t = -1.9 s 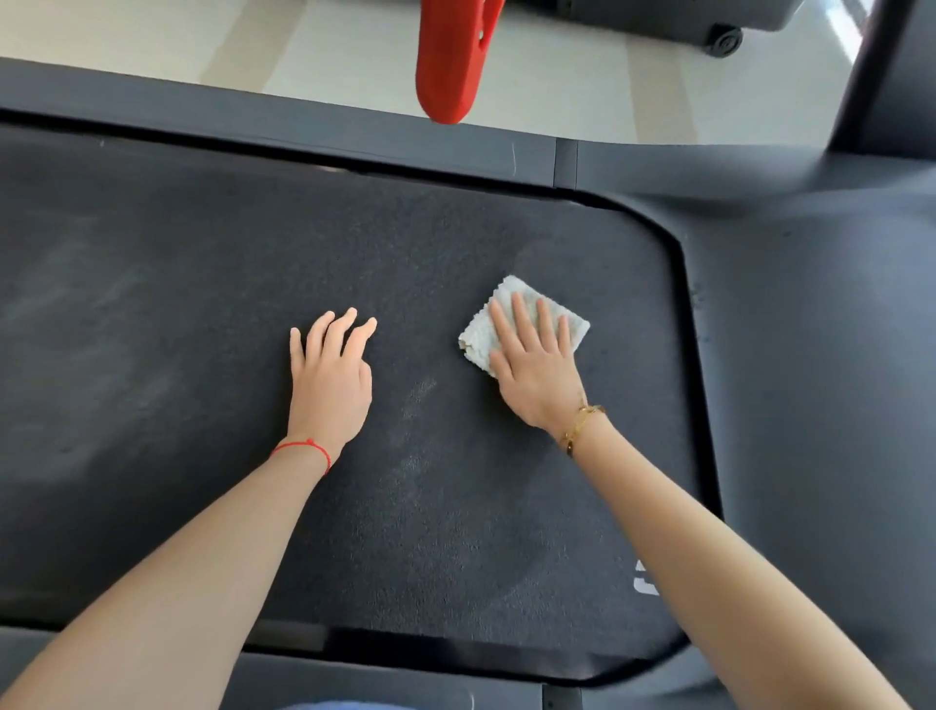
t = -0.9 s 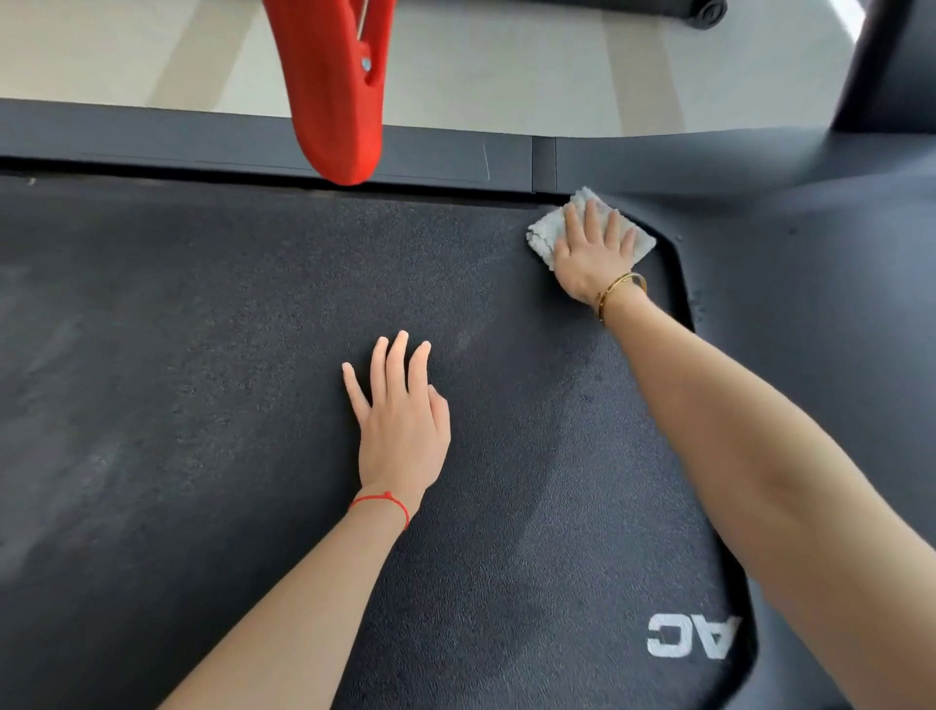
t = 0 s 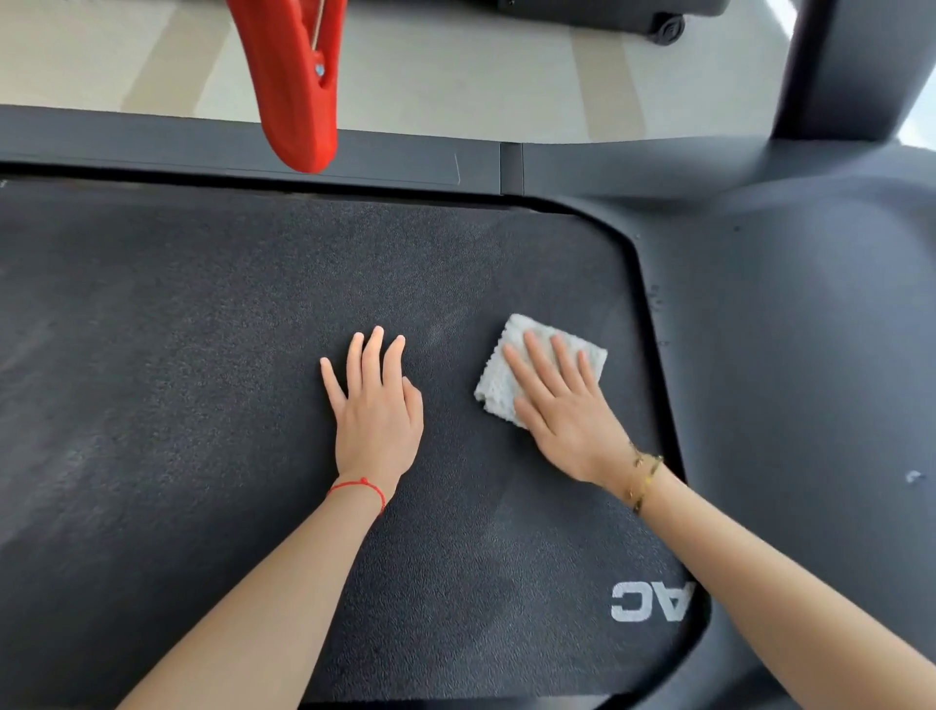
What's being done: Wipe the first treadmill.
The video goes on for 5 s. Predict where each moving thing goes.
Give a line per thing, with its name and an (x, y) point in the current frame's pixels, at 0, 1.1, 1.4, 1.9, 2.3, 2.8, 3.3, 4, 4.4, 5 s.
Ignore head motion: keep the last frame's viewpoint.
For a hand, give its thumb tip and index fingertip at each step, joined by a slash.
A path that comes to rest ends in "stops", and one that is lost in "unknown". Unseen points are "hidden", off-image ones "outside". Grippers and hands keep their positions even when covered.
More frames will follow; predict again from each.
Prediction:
small white cleaning cloth: (540, 375) (456, 265) (531, 232) (485, 286) (550, 296) (582, 299) (583, 304) (567, 330) (529, 438) (498, 434)
left hand: (398, 382)/(394, 344) (395, 381)/(388, 344) (394, 381)/(388, 344) (393, 383)/(388, 343) (395, 380)/(390, 340) (394, 383)/(389, 341) (392, 383)/(387, 341) (409, 381)/(388, 342) (398, 418)/(382, 364) (368, 502)/(368, 444)
right hand: (525, 396)/(514, 347) (435, 278)/(428, 239) (510, 236)/(512, 200) (474, 302)/(459, 264) (529, 312)/(532, 271) (563, 309)/(568, 271) (566, 310)/(570, 274) (543, 340)/(541, 299) (520, 453)/(500, 405) (476, 458)/(464, 408)

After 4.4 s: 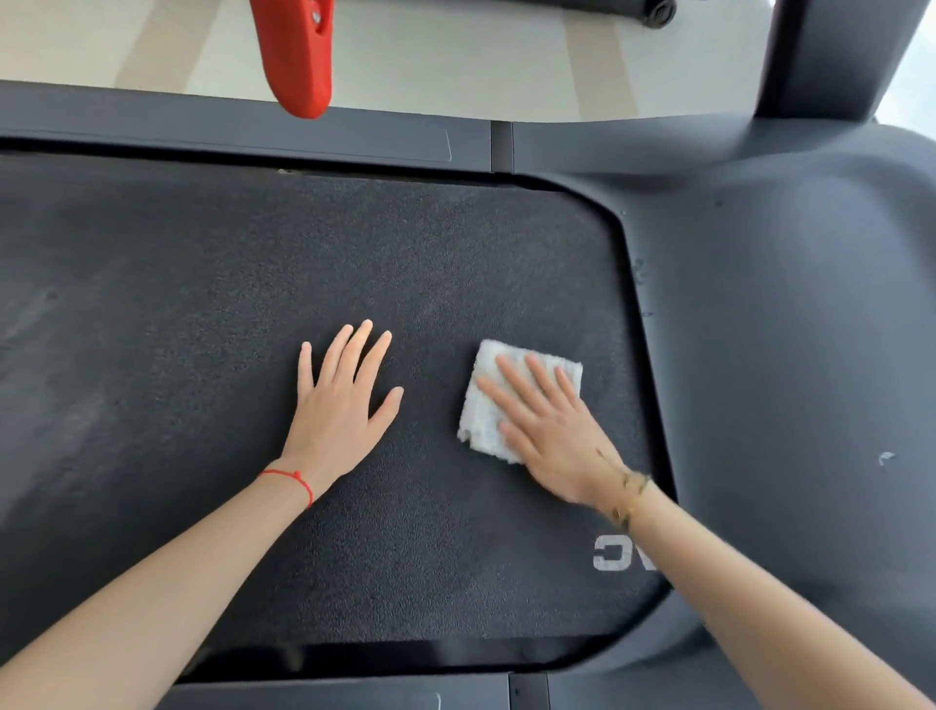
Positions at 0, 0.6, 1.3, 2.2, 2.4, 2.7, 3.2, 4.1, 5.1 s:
small white cleaning cloth: (519, 403) (489, 398) (503, 554) (588, 546) (593, 425) (562, 436) (552, 362) (463, 380) (508, 224)
left hand: (393, 384)/(378, 333) (365, 462)/(364, 409) (368, 470)/(362, 417) (391, 423)/(376, 368) (391, 423)/(376, 370) (389, 422)/(375, 370) (386, 423)/(374, 370) (280, 419)/(266, 375) (280, 416)/(268, 375)
right hand: (510, 416)/(491, 371) (468, 421)/(456, 374) (478, 577)/(470, 513) (558, 553)/(576, 495) (574, 432)/(585, 387) (537, 451)/(540, 399) (523, 372)/(535, 328) (443, 400)/(434, 352) (480, 232)/(488, 200)

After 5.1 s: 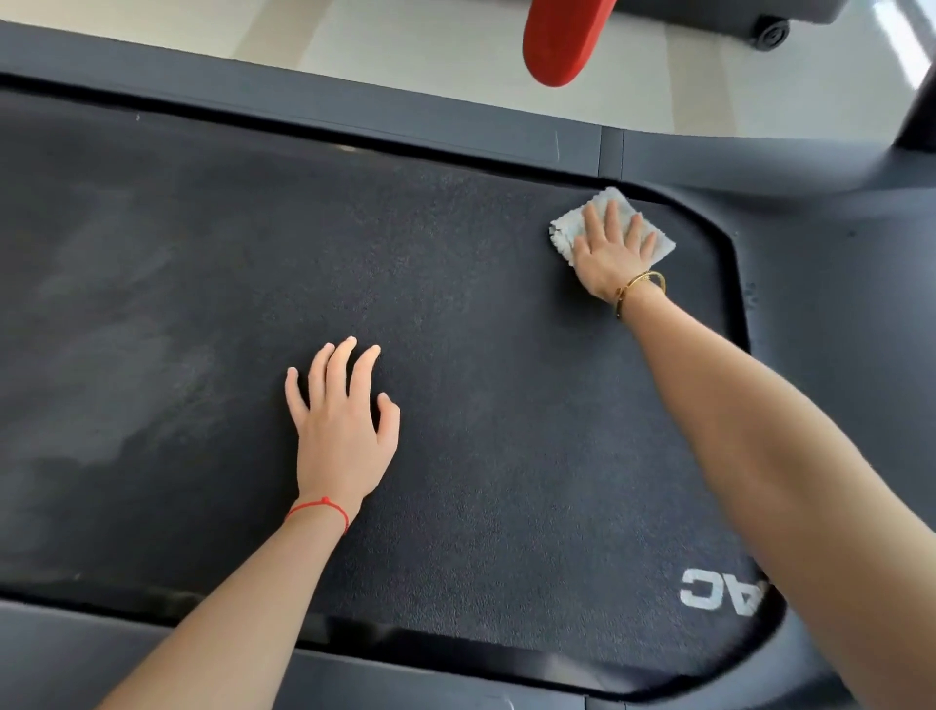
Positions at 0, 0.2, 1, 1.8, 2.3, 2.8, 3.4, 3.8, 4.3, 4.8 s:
small white cleaning cloth: (611, 236) (531, 235) (453, 448) (151, 474) (191, 335) (149, 258) (47, 238) outside (27, 363) outside
left hand: (375, 397)/(365, 356) (376, 396)/(367, 354) (298, 409)/(294, 360) (15, 450)/(15, 395) outside outside outside outside outside outside
right hand: (583, 241)/(593, 209) (509, 246)/(507, 210) (434, 471)/(424, 413) (125, 500)/(114, 439) (159, 346)/(174, 299) (130, 274)/(132, 231) (30, 252)/(31, 209) outside outside/(27, 322) outside

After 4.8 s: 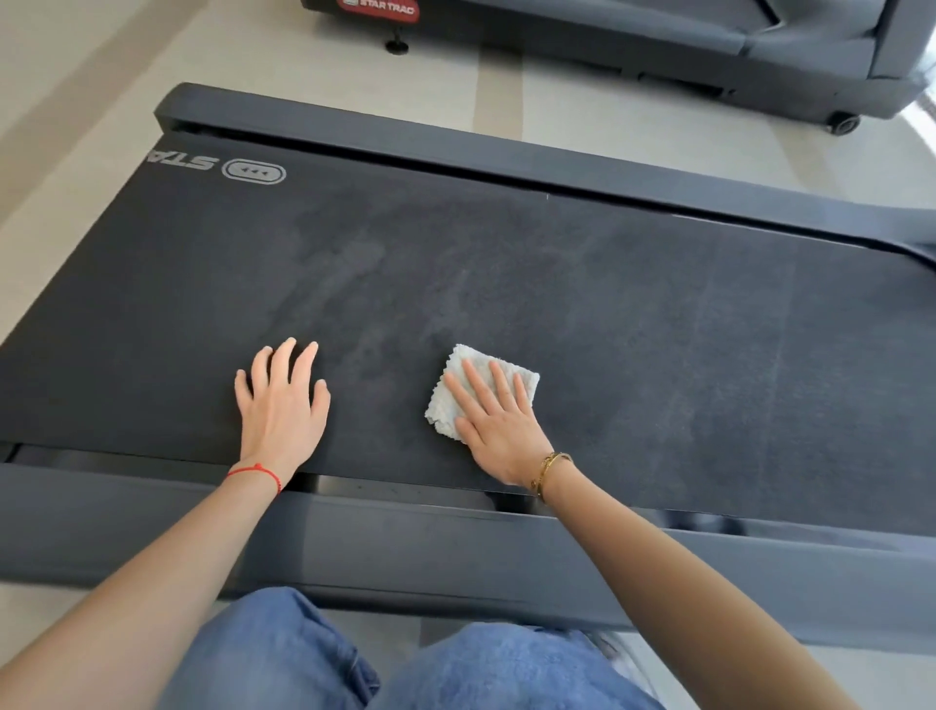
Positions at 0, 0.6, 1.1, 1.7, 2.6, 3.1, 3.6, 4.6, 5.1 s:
small white cleaning cloth: (481, 397) (411, 292) (445, 269) (430, 242) (369, 270) (411, 396) (434, 421) (263, 389) (174, 427)
left hand: (314, 388)/(305, 352) (248, 377)/(230, 339) (243, 374)/(224, 339) (242, 373)/(221, 339) (244, 373)/(223, 340) (248, 379)/(228, 346) (310, 396)/(299, 357) (151, 438)/(131, 402) (55, 499)/(23, 461)
right hand: (465, 416)/(451, 373) (391, 304)/(388, 272) (426, 279)/(431, 246) (413, 249)/(413, 222) (354, 285)/(348, 253) (399, 421)/(386, 375) (418, 447)/(409, 399) (265, 386)/(254, 361) (173, 425)/(159, 398)

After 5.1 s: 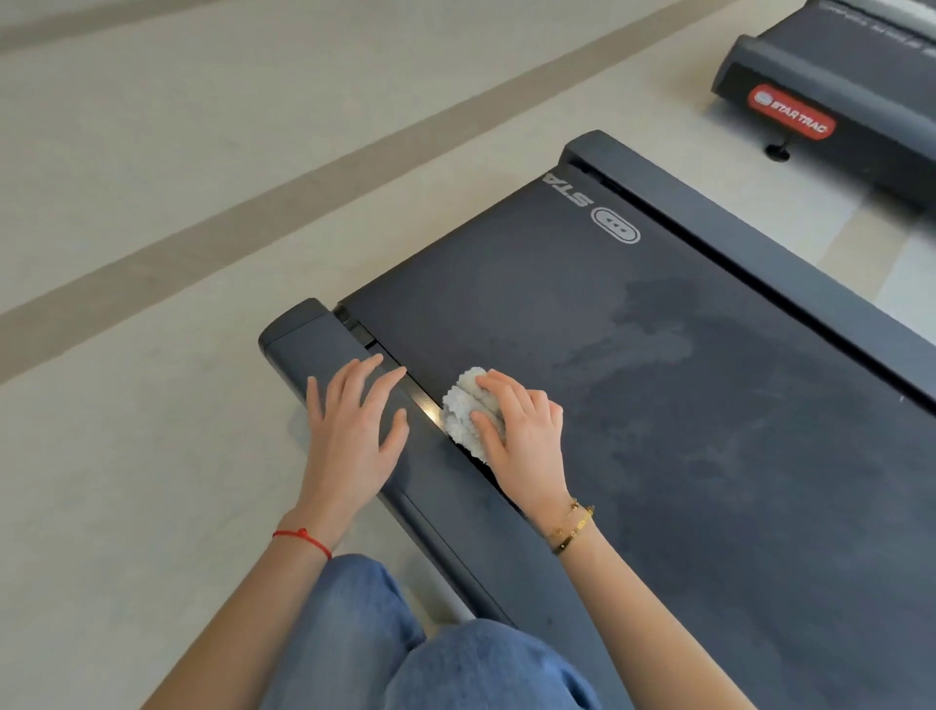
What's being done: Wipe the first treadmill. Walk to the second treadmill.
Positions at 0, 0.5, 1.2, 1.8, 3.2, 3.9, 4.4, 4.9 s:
small white cleaning cloth: (480, 413) (347, 195) outside hidden outside outside outside outside
left hand: (395, 413)/(395, 375) (79, 219)/(93, 192) unknown
right hand: (482, 412)/(483, 385) (352, 187)/(352, 157) outside unknown

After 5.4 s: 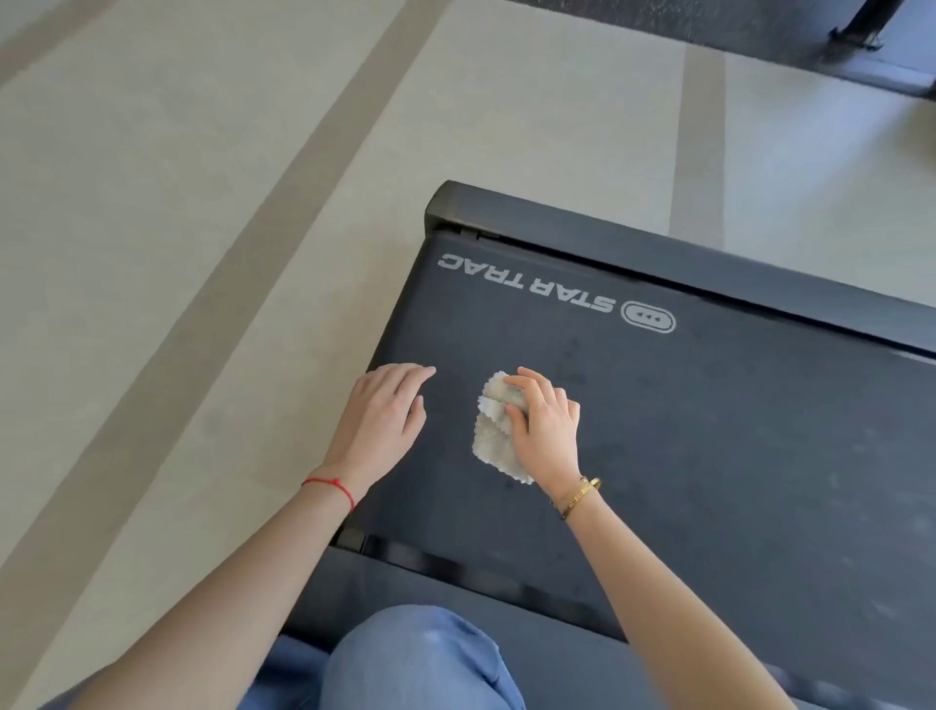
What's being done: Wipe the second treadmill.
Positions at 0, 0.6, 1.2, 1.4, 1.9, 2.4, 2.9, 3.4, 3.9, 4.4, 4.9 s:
small white cleaning cloth: (507, 426) (512, 443) (492, 428) (544, 369) (530, 331) (461, 312) (420, 318) (459, 329) (481, 342) (569, 295) (538, 358)
left hand: (411, 399)/(425, 374) (416, 436)/(423, 409) (429, 402)/(427, 371) stops
right hand: (517, 405)/(508, 383) (491, 457)/(484, 420) (472, 445)/(479, 402) (525, 377)/(537, 342) (514, 335)/(525, 303) (446, 321)/(443, 288) (408, 334)/(393, 306) (444, 343)/(437, 311) (468, 350)/(467, 319) (548, 295)/(560, 271) (520, 363)/(527, 332)

